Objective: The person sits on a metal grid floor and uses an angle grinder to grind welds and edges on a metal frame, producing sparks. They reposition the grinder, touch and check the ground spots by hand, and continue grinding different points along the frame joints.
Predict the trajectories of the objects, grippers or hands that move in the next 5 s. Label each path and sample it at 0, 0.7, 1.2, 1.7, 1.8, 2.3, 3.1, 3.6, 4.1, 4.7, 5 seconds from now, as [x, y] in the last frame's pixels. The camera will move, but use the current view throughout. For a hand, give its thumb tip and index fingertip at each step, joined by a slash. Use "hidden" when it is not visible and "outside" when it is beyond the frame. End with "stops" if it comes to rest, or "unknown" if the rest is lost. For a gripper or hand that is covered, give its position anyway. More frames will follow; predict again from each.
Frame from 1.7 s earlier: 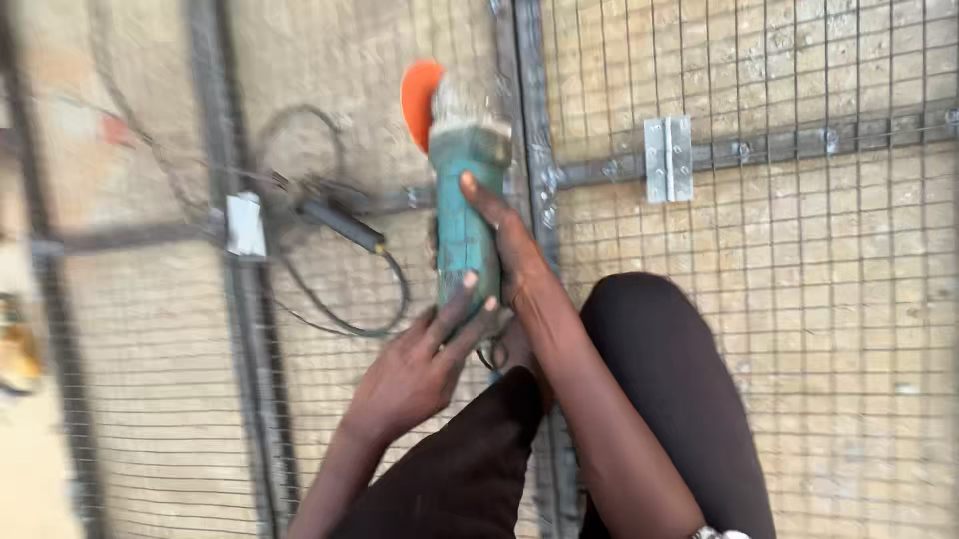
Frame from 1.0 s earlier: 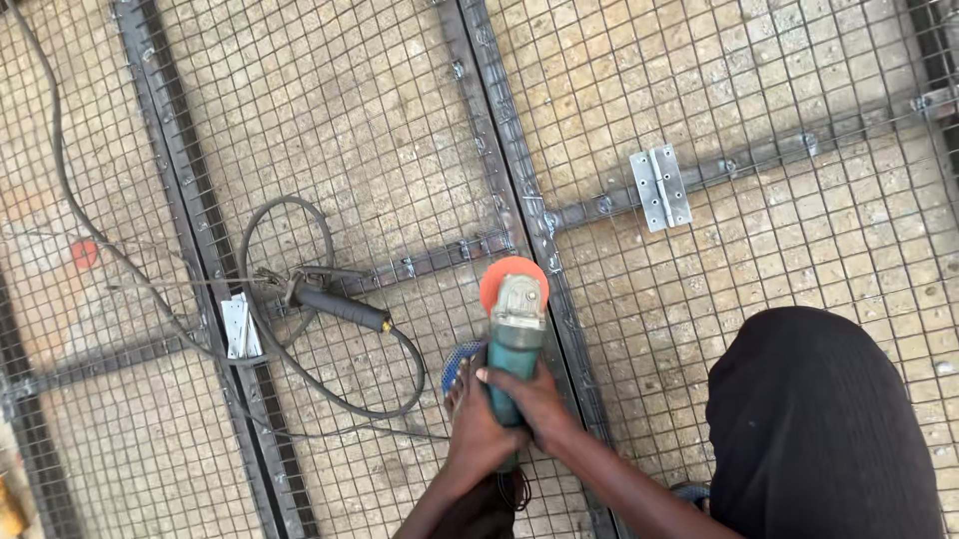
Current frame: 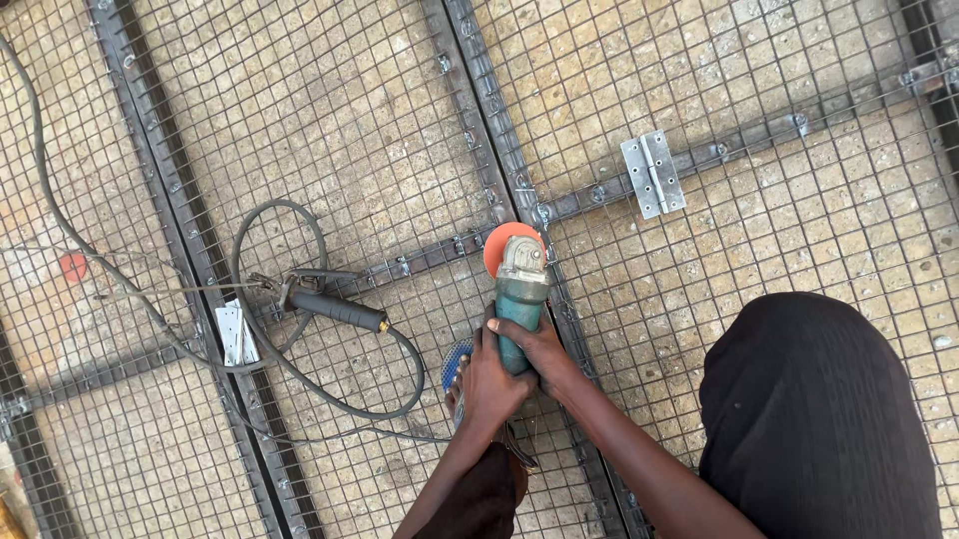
teal angle grinder with orange disc: [520, 295] [519, 295] [515, 297] [507, 272] [504, 272] [507, 281] [508, 272] stops
left hand: [528, 374]/[487, 304] [528, 375]/[486, 305] [528, 377]/[488, 309] [499, 345]/[461, 286] [491, 342]/[458, 280] [487, 348]/[463, 278] [495, 337]/[466, 273] [496, 336]/[464, 278] [502, 339]/[466, 284] [507, 341]/[470, 295] [505, 342]/[473, 293]
right hand: [496, 325]/[501, 311] [496, 325]/[500, 313] [493, 330]/[498, 316] [474, 308]/[478, 293] [468, 304]/[475, 286] [467, 305]/[478, 296] [471, 295]/[480, 290] [467, 295]/[476, 293] [467, 300]/[480, 294] stops

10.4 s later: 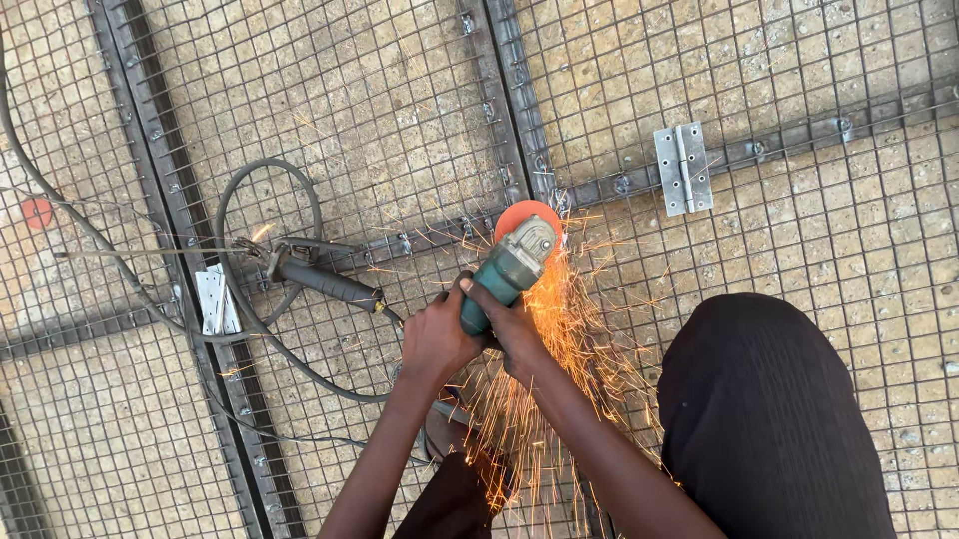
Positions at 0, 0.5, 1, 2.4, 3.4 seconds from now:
teal angle grinder with orange disc: [511, 266] [514, 262] [513, 265] [455, 271] [272, 501]
left hand: [493, 338]/[461, 278] [499, 337]/[465, 275] [493, 334]/[463, 288] [472, 380]/[429, 312] [344, 533]/[311, 530]
right hand: [467, 287]/[472, 291] [473, 282]/[479, 282] [469, 285]/[477, 284] [437, 306]/[439, 283] [342, 517]/[338, 446]

